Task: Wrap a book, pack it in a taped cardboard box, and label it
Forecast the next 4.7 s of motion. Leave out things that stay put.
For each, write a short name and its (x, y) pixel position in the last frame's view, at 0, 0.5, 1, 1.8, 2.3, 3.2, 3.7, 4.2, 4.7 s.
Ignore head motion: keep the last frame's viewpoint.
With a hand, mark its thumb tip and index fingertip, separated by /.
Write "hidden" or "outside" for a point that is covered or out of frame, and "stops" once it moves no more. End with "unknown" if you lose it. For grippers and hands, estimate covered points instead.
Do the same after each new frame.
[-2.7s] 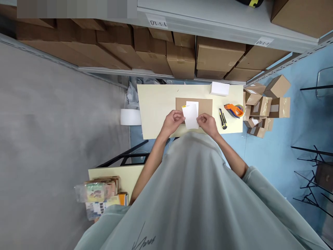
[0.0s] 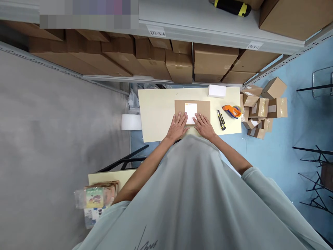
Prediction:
left hand: (189, 127)/(189, 115) (191, 114)/(190, 103) (187, 127)/(186, 116) (184, 128)/(184, 117) (183, 122)/(178, 114) (177, 117)/(174, 112) (181, 123)/(177, 114) (174, 114)/(171, 109) (176, 117)/(171, 112)
right hand: (194, 125)/(192, 117) (192, 113)/(190, 104) (194, 128)/(192, 119) (200, 127)/(199, 117) (204, 121)/(208, 111) (207, 112)/(208, 109) (202, 122)/(205, 112) (204, 108)/(204, 104) (203, 111)/(203, 110)

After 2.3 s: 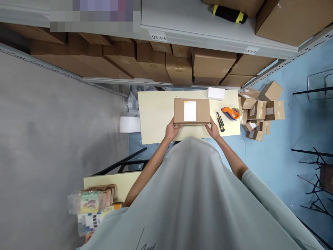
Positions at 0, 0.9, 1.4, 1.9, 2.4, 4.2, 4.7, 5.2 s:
taped cardboard box: (192, 112) (190, 114) (189, 113) (188, 110) (186, 111) (184, 112) (197, 110) (190, 108)
left hand: (182, 124)/(177, 116) (177, 119)/(174, 114) (181, 124)/(176, 116) (174, 116)/(171, 110) (175, 118)/(171, 114) (170, 112)/(169, 113) (179, 108)/(183, 112) (180, 112)/(176, 107)
right hand: (204, 122)/(207, 113) (207, 113)/(207, 111) (201, 124)/(204, 114) (204, 110)/(204, 105) (202, 113)/(202, 111) unknown

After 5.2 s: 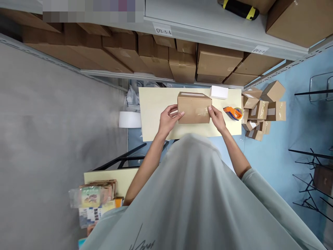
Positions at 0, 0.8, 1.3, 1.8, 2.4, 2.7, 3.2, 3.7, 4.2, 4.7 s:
taped cardboard box: (194, 108) (195, 112) (199, 116) (191, 113) (191, 113) (191, 116) (191, 113) (190, 112) (190, 117) (212, 125)
left hand: (184, 112)/(179, 106) (170, 106)/(171, 107) (183, 119)/(181, 113) unknown
right hand: (209, 107)/(203, 104) (213, 108)/(207, 103) (219, 106)/(215, 103) (211, 107)/(207, 107) (212, 112)/(209, 113) (210, 116)/(209, 113) (208, 121)/(207, 116) (207, 121)/(208, 113) (205, 124)/(207, 113) (233, 136)/(231, 127)

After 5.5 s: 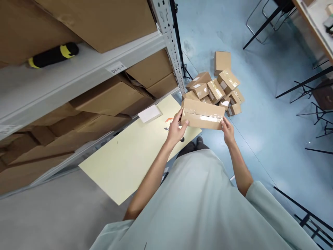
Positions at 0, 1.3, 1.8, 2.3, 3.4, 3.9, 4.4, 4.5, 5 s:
taped cardboard box: (203, 115) (196, 93) (203, 98) stops
right hand: (221, 120)/(220, 113) (199, 103)/(200, 103) (196, 98)/(197, 99) (120, 192)/(127, 180) outside outside outside outside outside

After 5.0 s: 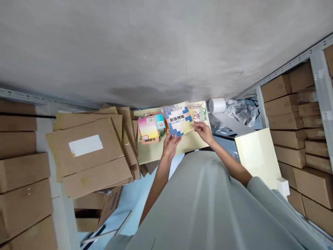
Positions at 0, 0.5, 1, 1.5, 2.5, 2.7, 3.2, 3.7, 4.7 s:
blue and white book in plastic sleeve: (178, 119) (224, 129) (256, 153) (265, 159) (278, 162) (275, 160) (275, 166) (281, 167) (272, 160)
left hand: (177, 133)/(175, 133) (218, 141)/(215, 139) (263, 155)/(258, 149) (278, 164)/(273, 156) (289, 170)/(290, 166) (289, 181)/(290, 175) (296, 167)/(286, 163) (306, 172)/(295, 166) (297, 167)/(285, 160)
right hand: (193, 127)/(192, 126) (237, 146)/(233, 143) (275, 173)/(268, 169) (286, 178)/(278, 177) (288, 161)/(285, 162) (292, 169)/(286, 170) (302, 182)/(292, 179) (311, 187)/(298, 183) (289, 172)/(286, 169)

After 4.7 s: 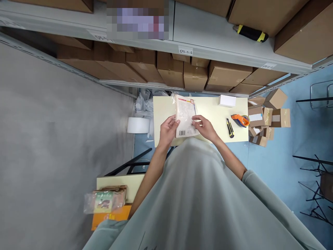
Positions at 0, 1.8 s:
blue and white book in plastic sleeve: (186, 116) (195, 119)
left hand: (180, 120)/(178, 116) (193, 128)/(193, 121)

